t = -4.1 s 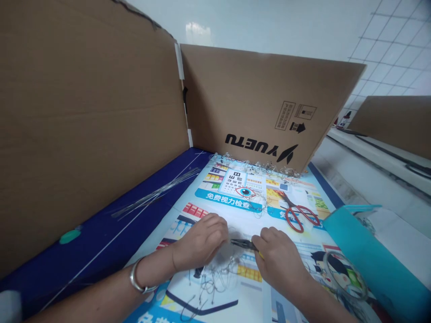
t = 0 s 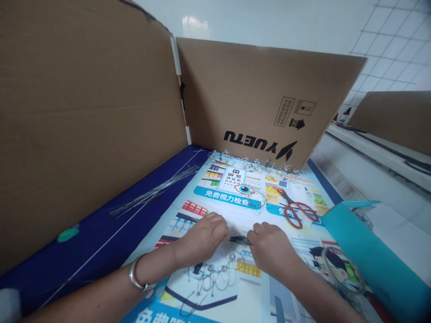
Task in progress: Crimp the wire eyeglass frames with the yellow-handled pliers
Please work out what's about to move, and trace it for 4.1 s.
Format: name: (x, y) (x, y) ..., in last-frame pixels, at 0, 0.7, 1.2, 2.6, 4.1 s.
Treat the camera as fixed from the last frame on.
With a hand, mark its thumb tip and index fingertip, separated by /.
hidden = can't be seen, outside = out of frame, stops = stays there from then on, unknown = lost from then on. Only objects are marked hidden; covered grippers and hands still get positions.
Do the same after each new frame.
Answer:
yellow-handled pliers: (245, 240) (246, 240) (248, 239) (252, 234) (255, 234)
linked wire frame assembly: (224, 263) (224, 261) (226, 257) (221, 262) (224, 247)
left hand: (225, 234)/(225, 239) (226, 233)/(225, 237) (222, 224)/(227, 229) (225, 231)/(227, 233) (211, 227)/(209, 231)
right hand: (254, 242)/(254, 246) (255, 243)/(255, 246) (256, 242)/(257, 244) (256, 238)/(258, 242) (256, 237)/(255, 236)

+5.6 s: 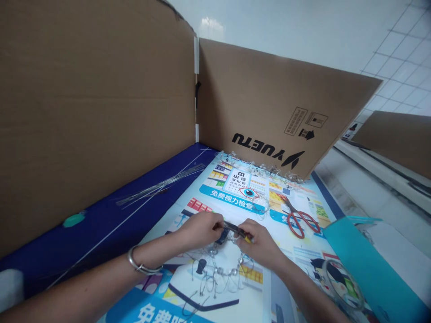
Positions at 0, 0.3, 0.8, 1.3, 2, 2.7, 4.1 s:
yellow-handled pliers: (238, 231) (238, 231) (240, 231) (236, 232) (235, 234) (236, 235) (250, 225)
linked wire frame assembly: (226, 257) (226, 254) (227, 256) (228, 254) (228, 260) (229, 262) (237, 254)
left hand: (218, 229)/(219, 233) (219, 226)/(220, 229) (224, 233)/(227, 231) (223, 238)/(233, 228) (226, 244)/(232, 225) (222, 238)/(232, 229) (231, 256)/(237, 239)
right hand: (241, 240)/(236, 240) (240, 239)/(239, 241) (239, 237)/(239, 239) (237, 239)/(233, 230) (236, 244)/(228, 237) (236, 244)/(235, 242) (244, 230)/(243, 226)

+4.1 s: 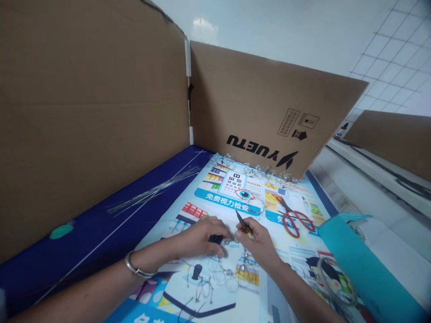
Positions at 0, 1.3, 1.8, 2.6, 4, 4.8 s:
yellow-handled pliers: (245, 227) (253, 230) (249, 232) (256, 228) (254, 228) (262, 232)
linked wire frame assembly: (232, 257) (232, 247) (233, 248) (235, 240) (234, 241) (239, 240)
small bent wire piece: hidden hidden hidden hidden (199, 274) (218, 251)
left hand: (227, 259)/(233, 242) (226, 244)/(230, 232) (227, 243)/(230, 233) (223, 233)/(226, 223) (194, 271)/(192, 273) (210, 253)/(213, 260)
right hand: (239, 232)/(239, 229) (249, 236)/(248, 231) (247, 239)/(247, 233) (252, 233)/(251, 229) (249, 235)/(249, 228) (255, 234)/(253, 228)

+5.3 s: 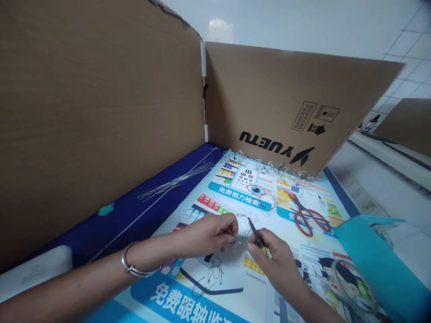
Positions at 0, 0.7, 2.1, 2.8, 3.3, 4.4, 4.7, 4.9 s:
yellow-handled pliers: (257, 238) (272, 230) (261, 233) stops
linked wire frame assembly: (241, 240) (255, 237) (250, 228) (250, 229) (250, 230) stops
small bent wire piece: (238, 236) (259, 227) (256, 211) (255, 213) (255, 214) hidden hidden hidden
left hand: (232, 238)/(235, 237) (257, 224)/(256, 228) (251, 206)/(254, 210) (252, 209)/(255, 212) (250, 211)/(255, 214) (248, 214)/(253, 216) stops
right hand: (251, 244)/(250, 246) (264, 232)/(266, 237) (258, 236)/(252, 246) (256, 237)/(254, 251) (257, 236)/(256, 252) (256, 235)/(254, 249) stops

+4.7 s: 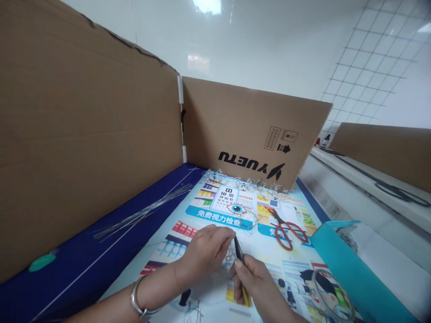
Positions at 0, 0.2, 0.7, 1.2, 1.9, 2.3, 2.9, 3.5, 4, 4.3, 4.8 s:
left hand: (226, 238)/(233, 237) (227, 238)/(234, 236) (227, 239)/(234, 237) (227, 238)/(234, 236) (228, 235)/(230, 238) (226, 234)/(231, 238) (229, 232)/(231, 236) (230, 233)/(232, 238) (228, 229)/(228, 233) stops
right hand: (236, 259)/(234, 275) (236, 260)/(234, 276) (234, 259)/(234, 276) (235, 259)/(234, 276) (236, 264)/(243, 276) (241, 266)/(248, 276) (244, 262)/(245, 266) (246, 262)/(246, 263) (243, 262)/(250, 274) (243, 260)/(249, 271) (240, 259)/(246, 273)

